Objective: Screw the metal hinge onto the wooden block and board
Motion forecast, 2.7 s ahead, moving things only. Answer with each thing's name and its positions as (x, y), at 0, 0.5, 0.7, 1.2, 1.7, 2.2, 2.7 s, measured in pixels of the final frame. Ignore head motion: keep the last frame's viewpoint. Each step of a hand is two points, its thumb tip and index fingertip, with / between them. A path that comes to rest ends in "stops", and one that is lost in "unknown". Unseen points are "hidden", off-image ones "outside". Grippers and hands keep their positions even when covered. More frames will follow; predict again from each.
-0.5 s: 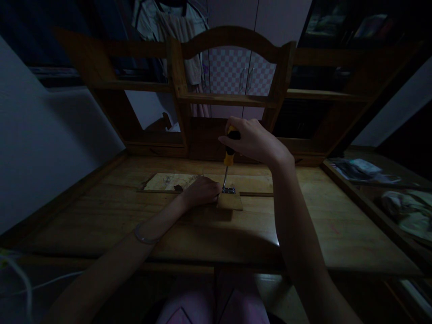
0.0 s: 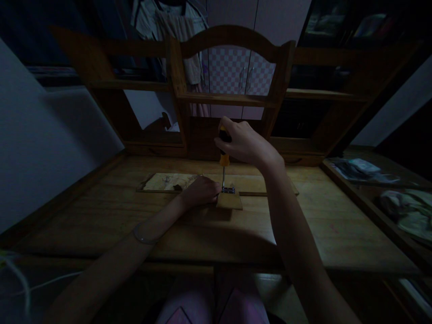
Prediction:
yellow and black screwdriver: (225, 157) (223, 158) (225, 158) (233, 149) (239, 148) (240, 148) (249, 148)
left hand: (216, 194)/(214, 194) (216, 194)/(215, 194) (216, 193)/(215, 194) (217, 195)/(216, 194) (219, 196)/(232, 187) (218, 197)/(234, 187) (215, 195)/(224, 178)
right hand: (219, 140)/(219, 134) (218, 139)/(219, 136) (216, 140)/(220, 136) (228, 128)/(229, 125) (237, 123)/(239, 122) (237, 123)/(239, 122) (249, 120)/(252, 120)

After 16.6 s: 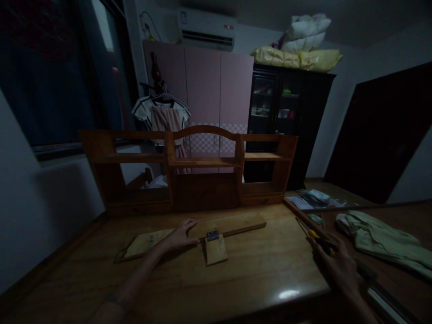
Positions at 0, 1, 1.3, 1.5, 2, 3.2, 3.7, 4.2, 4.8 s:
yellow and black screwdriver: (315, 237) (219, 203) stops
left hand: (200, 242)/(201, 222) (215, 233)/(216, 234) (214, 234)/(215, 233) (214, 234)/(215, 234) (214, 233)/(216, 233) (211, 231)/(216, 229) (211, 231)/(217, 228) (208, 233)/(215, 234) (206, 233)/(213, 236)
right hand: (318, 243)/(329, 234) (218, 196)/(219, 190) (217, 198)/(220, 191) (217, 199)/(219, 192) (217, 197)/(219, 191) (215, 194)/(212, 187) (213, 192)/(209, 186) (216, 192)/(213, 182) (215, 190)/(212, 183)

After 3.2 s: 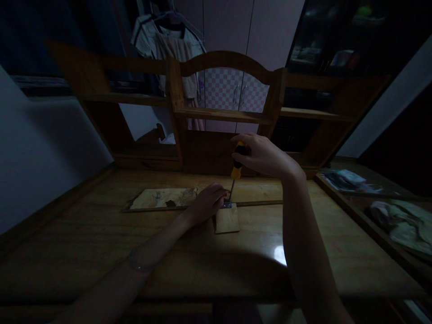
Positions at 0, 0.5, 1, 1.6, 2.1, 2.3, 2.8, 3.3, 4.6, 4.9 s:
left hand: (223, 198)/(229, 196) (223, 198)/(230, 195) (220, 199)/(227, 201) (218, 199)/(225, 203) (218, 198)/(223, 203) (218, 197)/(222, 203) (216, 197)/(221, 203) (219, 199)/(227, 203) (219, 198)/(226, 202) (213, 194)/(221, 196)
right hand: (235, 155)/(230, 144) (232, 151)/(227, 142) (236, 151)/(232, 138) (235, 148)/(231, 139) (241, 150)/(238, 144) (245, 151)/(238, 143) (252, 151)/(238, 143) (256, 150)/(241, 143) (245, 144)/(237, 140) (244, 145)/(234, 146)

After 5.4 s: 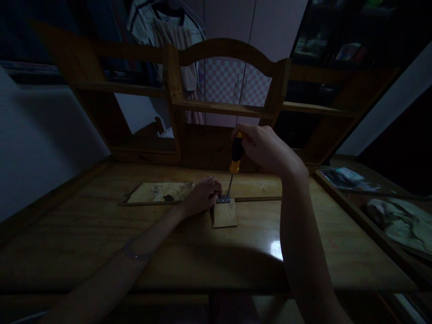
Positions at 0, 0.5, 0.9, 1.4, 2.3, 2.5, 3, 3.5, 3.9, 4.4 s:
right hand: (248, 140)/(231, 139) (243, 141)/(233, 138) (244, 141)/(236, 137) (237, 140)/(239, 142) (244, 145)/(231, 144) (250, 146)/(232, 146) (238, 143)/(231, 142) (236, 147)/(231, 142) (236, 145)/(232, 145) (230, 148)/(230, 139)

